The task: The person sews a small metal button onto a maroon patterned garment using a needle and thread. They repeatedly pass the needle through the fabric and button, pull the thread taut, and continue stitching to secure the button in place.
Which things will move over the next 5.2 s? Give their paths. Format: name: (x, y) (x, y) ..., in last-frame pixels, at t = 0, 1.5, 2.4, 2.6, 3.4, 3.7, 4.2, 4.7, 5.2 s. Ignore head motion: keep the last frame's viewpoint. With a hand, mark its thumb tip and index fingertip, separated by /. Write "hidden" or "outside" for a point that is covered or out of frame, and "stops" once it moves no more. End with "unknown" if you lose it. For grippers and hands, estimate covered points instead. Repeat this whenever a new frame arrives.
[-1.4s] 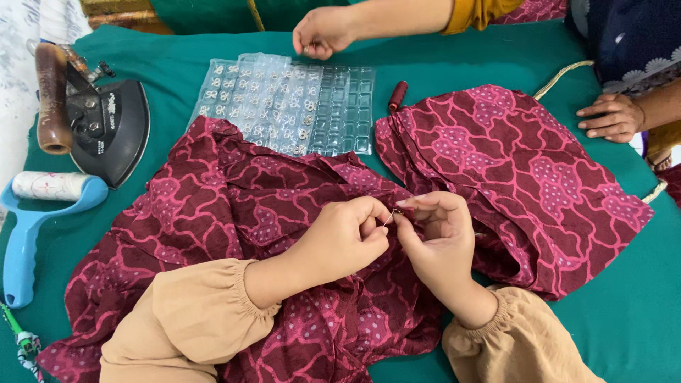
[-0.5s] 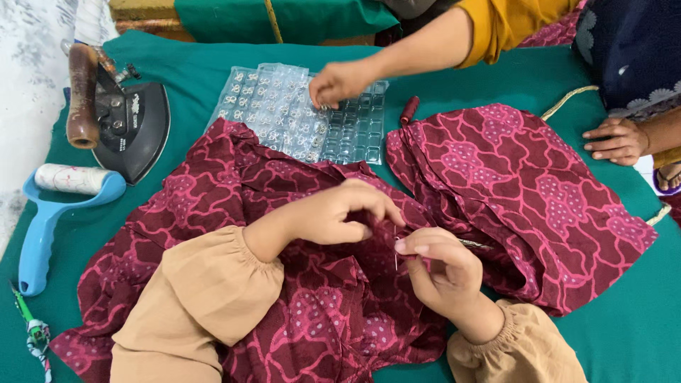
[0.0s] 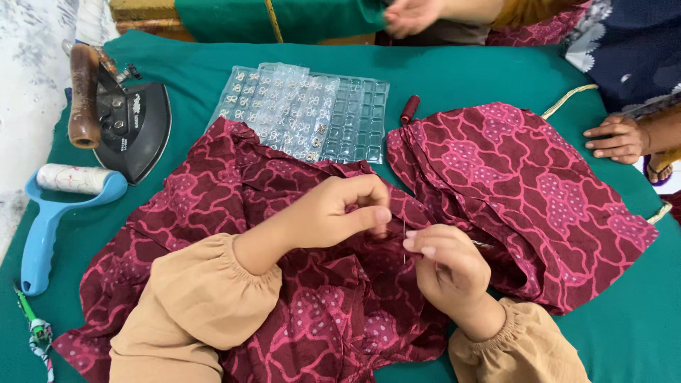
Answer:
maroon patterned garment: (296, 257) (294, 263) (277, 274) (282, 262) (282, 263) (280, 265) stops
sewing needle with thread: (404, 245) hidden hidden hidden outside outside hidden hidden hidden
left hand: (388, 215)/(381, 218) (181, 63)/(186, 69) outside outside outside outside outside outside outside
right hand: (423, 243)/(432, 245) (395, 270)/(414, 267) outside outside outside outside outside outside outside

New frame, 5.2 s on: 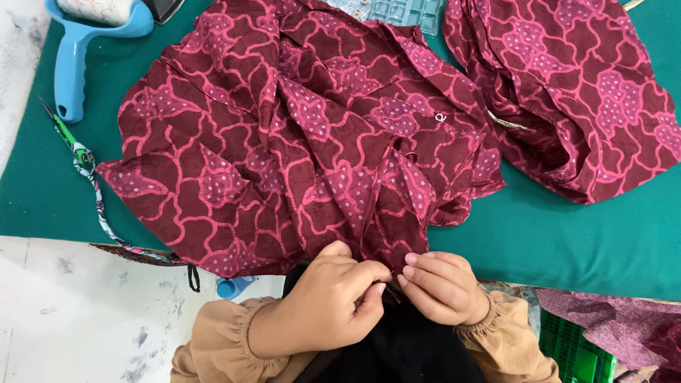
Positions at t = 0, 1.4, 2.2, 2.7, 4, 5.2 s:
sewing needle with thread: hidden hidden hidden hidden (404, 252) (400, 237)
left hand: (376, 291)/(383, 283) (376, 292)/(383, 284) (380, 288)/(389, 282) (382, 287)/(388, 281) (381, 283)/(386, 272) (402, 302)/(395, 300)
right hand: (403, 277)/(402, 279) (405, 282)/(402, 283) (404, 280)/(405, 280) (404, 282)/(405, 279) (408, 258)/(416, 257) (406, 254)/(410, 243)

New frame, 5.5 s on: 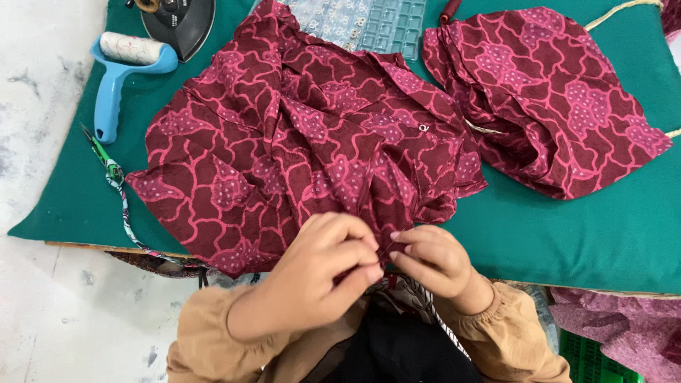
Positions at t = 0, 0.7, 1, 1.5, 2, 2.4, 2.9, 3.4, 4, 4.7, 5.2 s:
left hand: (376, 274)/(371, 271) (376, 219)/(383, 214) (394, 256)/(391, 247) (272, 230)/(267, 215) (154, 287)/(154, 263) (64, 309)/(63, 285) (42, 294)/(42, 265) (197, 80)/(206, 80) (175, 23)/(191, 32) (330, 190)/(334, 171) (372, 248)/(379, 242)
right hand: (400, 268)/(396, 256) (389, 277)/(390, 274) (390, 277)/(389, 273) (390, 276)/(390, 275) (391, 278)/(392, 275) (390, 277)/(391, 276) (393, 276)/(394, 268) (391, 284)/(385, 274) (385, 277)/(386, 271) (388, 271)/(393, 269) (405, 269)/(408, 272)

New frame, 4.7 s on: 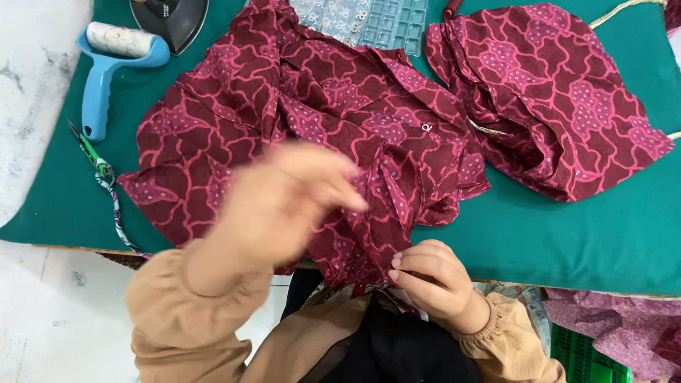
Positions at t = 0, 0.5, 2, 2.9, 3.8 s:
left hand: (333, 194)/(338, 175) (373, 251)/(381, 245) (365, 268)/(375, 262) (310, 306)/(303, 293) (385, 257)/(392, 251)
right hand: (388, 273)/(394, 271) (405, 271)/(409, 274) (404, 277)/(402, 268) (422, 262)/(410, 248) (415, 276)/(401, 272)

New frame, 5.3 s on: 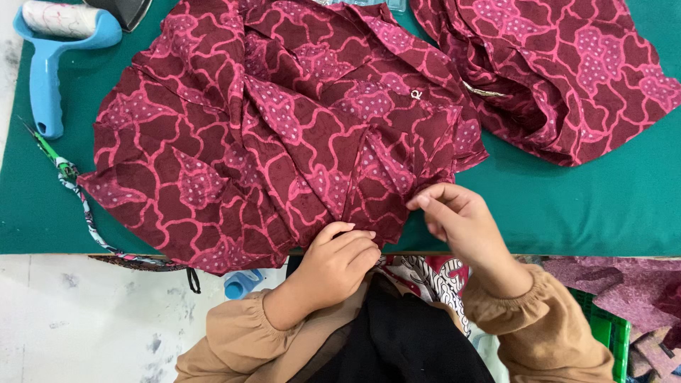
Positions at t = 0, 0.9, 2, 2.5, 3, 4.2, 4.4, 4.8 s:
left hand: (368, 263)/(374, 254) (372, 271)/(376, 265) (371, 272)/(376, 264) (353, 285)/(353, 283) (286, 308)/(289, 311) (367, 150)/(357, 147) (364, 147)/(356, 145) (372, 150)/(361, 142)
right hand: (419, 195)/(409, 201) (388, 213)/(392, 208) (396, 225)/(415, 200) (395, 221)/(409, 202) (405, 245)/(385, 215) (402, 162)/(396, 147) (386, 179)/(393, 150) (392, 170)/(395, 152)

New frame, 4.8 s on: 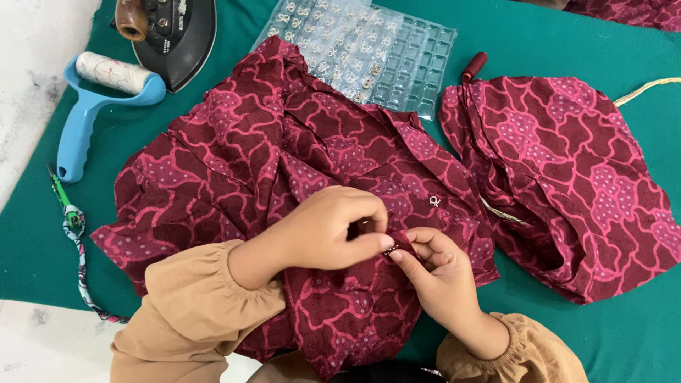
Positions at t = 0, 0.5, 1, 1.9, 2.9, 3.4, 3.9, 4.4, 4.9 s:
left hand: (382, 244)/(372, 232) (389, 237)/(379, 232) (395, 232)/(382, 228) (388, 249)/(380, 238) (396, 247)/(384, 242) (391, 247)/(380, 243) (396, 239)/(388, 242) (393, 247)/(378, 241) (392, 245)/(377, 239)
right hand: (397, 254)/(403, 235) (393, 261)/(398, 237) (388, 263)/(383, 250) (395, 259)/(391, 249) (388, 267)/(386, 260) (393, 268)/(391, 266) (394, 267)/(392, 267) (391, 272)/(387, 260) (394, 265)/(389, 260)

